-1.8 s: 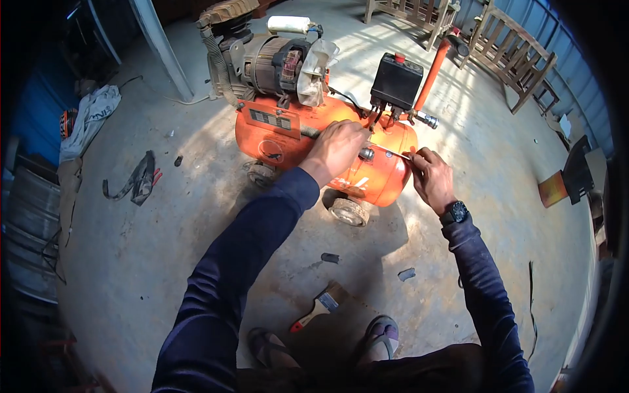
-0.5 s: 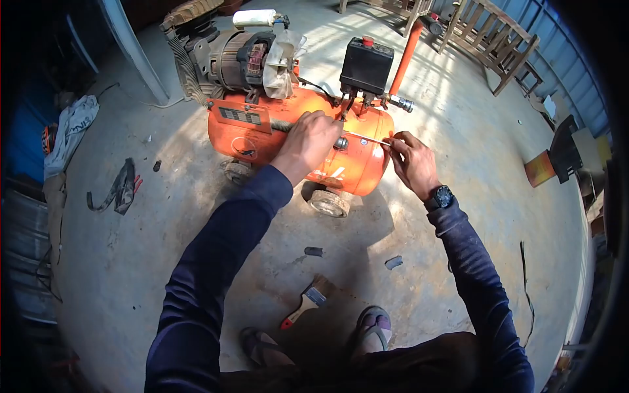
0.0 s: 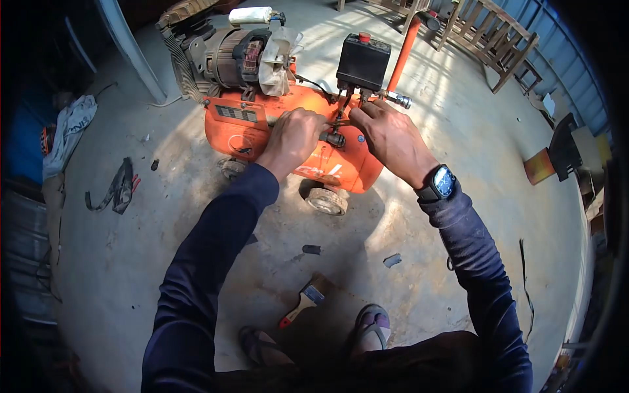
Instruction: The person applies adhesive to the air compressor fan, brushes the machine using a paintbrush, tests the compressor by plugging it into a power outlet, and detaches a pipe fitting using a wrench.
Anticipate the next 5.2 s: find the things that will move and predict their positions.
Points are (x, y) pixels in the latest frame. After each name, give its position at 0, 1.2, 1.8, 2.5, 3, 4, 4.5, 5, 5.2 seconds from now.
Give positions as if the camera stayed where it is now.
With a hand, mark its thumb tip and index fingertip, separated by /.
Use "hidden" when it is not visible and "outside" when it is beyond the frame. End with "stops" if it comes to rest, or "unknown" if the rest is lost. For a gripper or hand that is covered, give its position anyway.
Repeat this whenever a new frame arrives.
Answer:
flat metal multi-size wrench: (343, 123) (370, 259) (353, 256) (361, 258) stops
left hand: (323, 124)/(323, 123) (346, 125)/(343, 123) (342, 121)/(327, 112) (346, 124)/(331, 106) (353, 120)/(336, 109) (321, 111)/(315, 105) (322, 96)/(318, 86) (325, 122)/(325, 107) (325, 126)/(325, 113)
right hand: (366, 127)/(358, 117) (386, 264)/(389, 262) (376, 265)/(376, 261) (378, 267)/(375, 260) (384, 279)/(385, 273) (394, 261)/(396, 258) (419, 223)/(421, 222) (359, 243)/(364, 243) (356, 232)/(361, 233)

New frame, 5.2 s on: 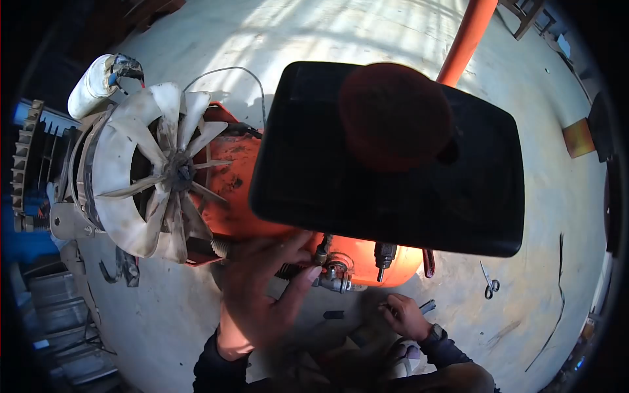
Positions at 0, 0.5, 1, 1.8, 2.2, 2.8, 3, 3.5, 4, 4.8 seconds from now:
thin black tube with brass fitting: (322, 250) (326, 248) (345, 262) (353, 265) (355, 266) (355, 258) (368, 249) (364, 268) (365, 253) (343, 238)
left hand: (310, 271)/(304, 240) (316, 265)/(308, 260) (310, 257)/(338, 264) (338, 273)/(355, 279) (345, 274)/(366, 275) (351, 267)/(368, 257) (349, 269)/(360, 278) (349, 274)/(363, 283) (348, 266)/(364, 269) (312, 269)/(334, 268)
right hand: (381, 311)/(387, 309) (376, 315)/(380, 314) (380, 333)/(384, 330) (362, 345)/(383, 364) (377, 298)/(401, 341) (353, 304)/(362, 339) (383, 324)/(396, 360) (373, 321)/(399, 355) (363, 310)/(368, 336) (414, 364)/(468, 351)

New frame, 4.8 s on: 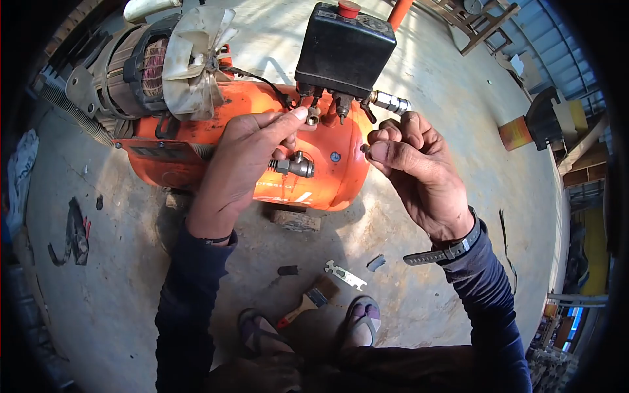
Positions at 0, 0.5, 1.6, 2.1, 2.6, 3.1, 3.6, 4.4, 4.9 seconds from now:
thin black tube with brass fitting: (313, 115) (299, 127) (299, 127) (299, 127) (299, 127) (299, 127) (299, 127) (299, 127) (310, 121)
tiny dark sealing ring: (365, 148) (377, 178) (318, 204) hidden hidden hidden hidden hidden hidden
left hand: (299, 108)/(309, 126) (349, 187)/(340, 164) (311, 204)/(307, 197) (297, 175)/(289, 144) (287, 169)/(279, 140) (285, 170)/(279, 140) (249, 205)/(241, 176) (272, 157)/(265, 127) (304, 122)/(297, 106)
right hand: (384, 155)/(420, 149) (394, 180)/(429, 171) (331, 204)/(325, 192) (318, 151)/(311, 140) (313, 153)/(310, 151) (313, 158)/(309, 153) (339, 180)/(346, 188) (348, 279)/(352, 274) (353, 283)/(356, 275)

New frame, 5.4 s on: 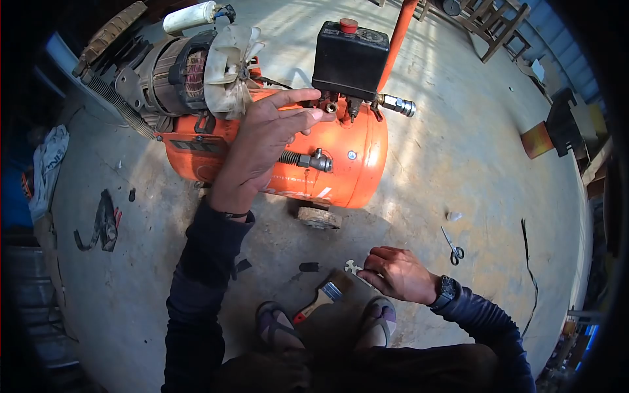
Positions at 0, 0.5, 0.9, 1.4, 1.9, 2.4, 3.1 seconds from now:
thin black tube with brass fitting: (331, 107) (329, 112) (321, 126) stops
left hand: (317, 112)/(318, 99) (320, 120)/(320, 103) (314, 144)/(310, 121) (304, 148)/(296, 123) (269, 241)/(261, 219) (137, 271)/(128, 263) (197, 270)/(188, 262)
right hand: (364, 275)/(372, 270) (371, 274)/(363, 265) (369, 277)/(368, 269) (369, 276)/(373, 270) (381, 262)/(388, 261) (372, 256)/(377, 255) (360, 251)/(364, 246)

